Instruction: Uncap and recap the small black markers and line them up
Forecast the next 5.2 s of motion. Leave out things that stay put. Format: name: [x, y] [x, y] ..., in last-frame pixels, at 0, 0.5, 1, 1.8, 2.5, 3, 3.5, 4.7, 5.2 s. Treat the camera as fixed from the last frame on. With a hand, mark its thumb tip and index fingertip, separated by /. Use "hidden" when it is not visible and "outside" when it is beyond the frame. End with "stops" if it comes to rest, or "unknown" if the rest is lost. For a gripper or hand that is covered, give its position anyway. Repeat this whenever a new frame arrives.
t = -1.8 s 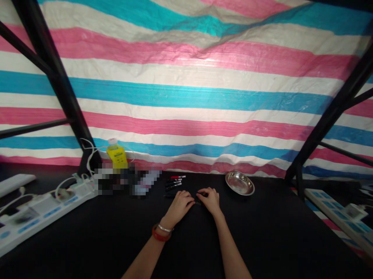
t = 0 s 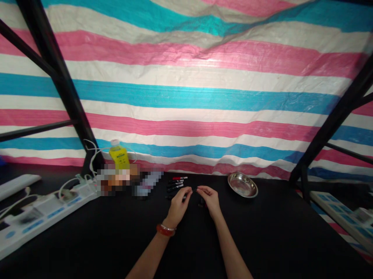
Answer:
small black marker: [175, 188] [175, 188] [175, 188] [178, 189] [180, 190] [181, 191] [183, 192] [191, 191] [191, 191]
left hand: [190, 193]/[192, 190] [192, 195]/[194, 191] [193, 196]/[194, 189] [179, 190]/[178, 186] [186, 193]/[183, 187] [181, 192]/[183, 188] [186, 194]/[188, 189] [192, 195]/[197, 188] [193, 195]/[197, 189]
right hand: [197, 190]/[198, 187] [196, 191]/[196, 188] [193, 192]/[195, 187] [204, 187]/[207, 184] [204, 187]/[206, 184] [204, 187]/[206, 185] [204, 187]/[206, 184] [200, 187]/[202, 183] [201, 187]/[203, 183]

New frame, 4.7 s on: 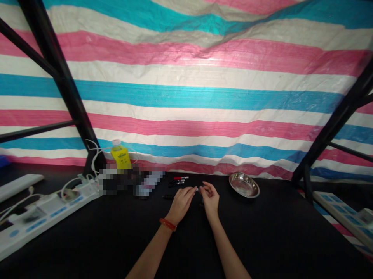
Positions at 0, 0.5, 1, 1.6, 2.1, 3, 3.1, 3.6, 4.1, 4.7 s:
small black marker: [192, 191] [192, 191] [191, 191] [191, 193] [194, 191] [188, 190] [188, 190] [179, 189] [176, 192] [176, 192]
left hand: [193, 195]/[198, 188] [194, 195]/[198, 189] [192, 194]/[197, 188] [193, 196]/[195, 187] [190, 193]/[191, 193] [187, 192]/[193, 185] [186, 191]/[191, 185] [180, 190]/[183, 185] [183, 191]/[180, 189] [204, 208]/[206, 207]
right hand: [201, 187]/[203, 183] [202, 187]/[204, 183] [199, 189]/[199, 183] [197, 190]/[197, 186] [205, 187]/[207, 186] [195, 192]/[194, 192] [194, 192]/[193, 192] [204, 190]/[202, 190] [208, 190]/[206, 189] [209, 190]/[207, 190]

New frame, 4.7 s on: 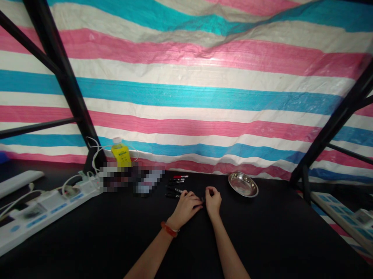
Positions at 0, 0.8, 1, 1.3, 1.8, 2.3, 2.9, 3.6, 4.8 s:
black marker cap: hidden hidden hidden hidden [201, 202] [201, 203] [202, 201] [198, 192] [196, 187]
left hand: [203, 207]/[205, 206] [198, 206]/[203, 204] [197, 206]/[203, 204] [197, 206]/[203, 205] [200, 207]/[201, 206] [200, 209]/[200, 208] [202, 203]/[202, 205] [196, 194]/[199, 193] [192, 193]/[195, 185]
right hand: [208, 189]/[206, 189] [207, 189]/[205, 189] [207, 189]/[205, 189] [208, 189]/[205, 189] [208, 189]/[205, 189] [207, 189]/[205, 189] [207, 188]/[204, 189] [201, 189]/[200, 197] [199, 187]/[197, 187]

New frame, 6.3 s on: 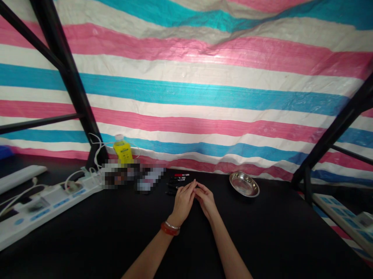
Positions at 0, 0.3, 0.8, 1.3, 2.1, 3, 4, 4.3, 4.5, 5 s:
small black marker: hidden hidden hidden hidden hidden [180, 182] [185, 184] [186, 183] [189, 182] [195, 187]
black marker cap: [196, 184] [200, 187] [203, 186] [204, 186] [206, 186] [206, 186] [206, 186] [206, 186] [204, 186] [203, 184]
left hand: [194, 191]/[198, 180] [193, 190]/[194, 184] [178, 186]/[180, 182] [180, 186]/[181, 184] [185, 187]/[183, 190] [183, 185]/[183, 185] [190, 190]/[191, 187] [190, 190]/[192, 186] [188, 189]/[194, 187] [193, 191]/[196, 186]
right hand: [195, 190]/[196, 183] [202, 185]/[205, 179] [205, 184]/[209, 179] [206, 184]/[211, 179] [207, 184]/[211, 180] [208, 184]/[212, 180] [208, 184]/[211, 179] [208, 184]/[211, 179] [207, 184]/[210, 179] [205, 183]/[208, 178]

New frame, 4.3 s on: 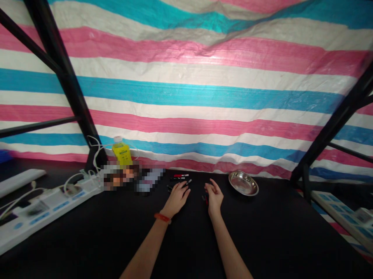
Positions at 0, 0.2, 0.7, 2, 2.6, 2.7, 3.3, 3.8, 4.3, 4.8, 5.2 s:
small black marker: [185, 184] [189, 183] [194, 187] [194, 188] [193, 188] [193, 188] [191, 188] [191, 187] [186, 185] [182, 185] hidden
left hand: [189, 190]/[191, 187] [188, 189]/[193, 187] [192, 191]/[196, 186] [194, 192]/[196, 184] [192, 191]/[192, 190] [192, 191]/[191, 191] [187, 189]/[189, 190] [192, 191]/[196, 184] [186, 186]/[190, 182] [182, 187]/[184, 183] [189, 190]/[183, 184]
right hand: [207, 184]/[210, 179] [206, 183]/[209, 179] [204, 183]/[207, 178] [199, 187]/[202, 180] [200, 186]/[205, 184] [201, 186]/[205, 185] [204, 184]/[208, 182] [198, 188]/[197, 185] [195, 189]/[195, 184] [196, 189]/[194, 185] [200, 188]/[199, 185]

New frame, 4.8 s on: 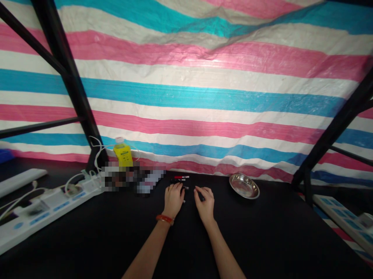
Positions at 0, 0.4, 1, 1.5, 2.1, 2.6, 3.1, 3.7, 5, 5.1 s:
black marker cap: hidden hidden hidden [204, 200] [204, 200] [204, 200] [204, 200] [204, 200] [201, 190] [201, 190]
left hand: [183, 189]/[184, 185] [190, 192]/[184, 186] [186, 192]/[183, 187] [186, 192]/[185, 186] [202, 206]/[208, 200] [198, 202]/[204, 201] [196, 200]/[201, 200] [195, 201]/[197, 197] [199, 198]/[203, 193] [198, 199]/[203, 193]
right hand: [196, 191]/[195, 187] [201, 190]/[200, 187] [203, 190]/[203, 188] [218, 189]/[214, 186] [213, 194]/[209, 189] [215, 214]/[209, 208] [214, 203]/[209, 201] [208, 191]/[206, 185] [204, 185]/[206, 186] [203, 185]/[206, 185]

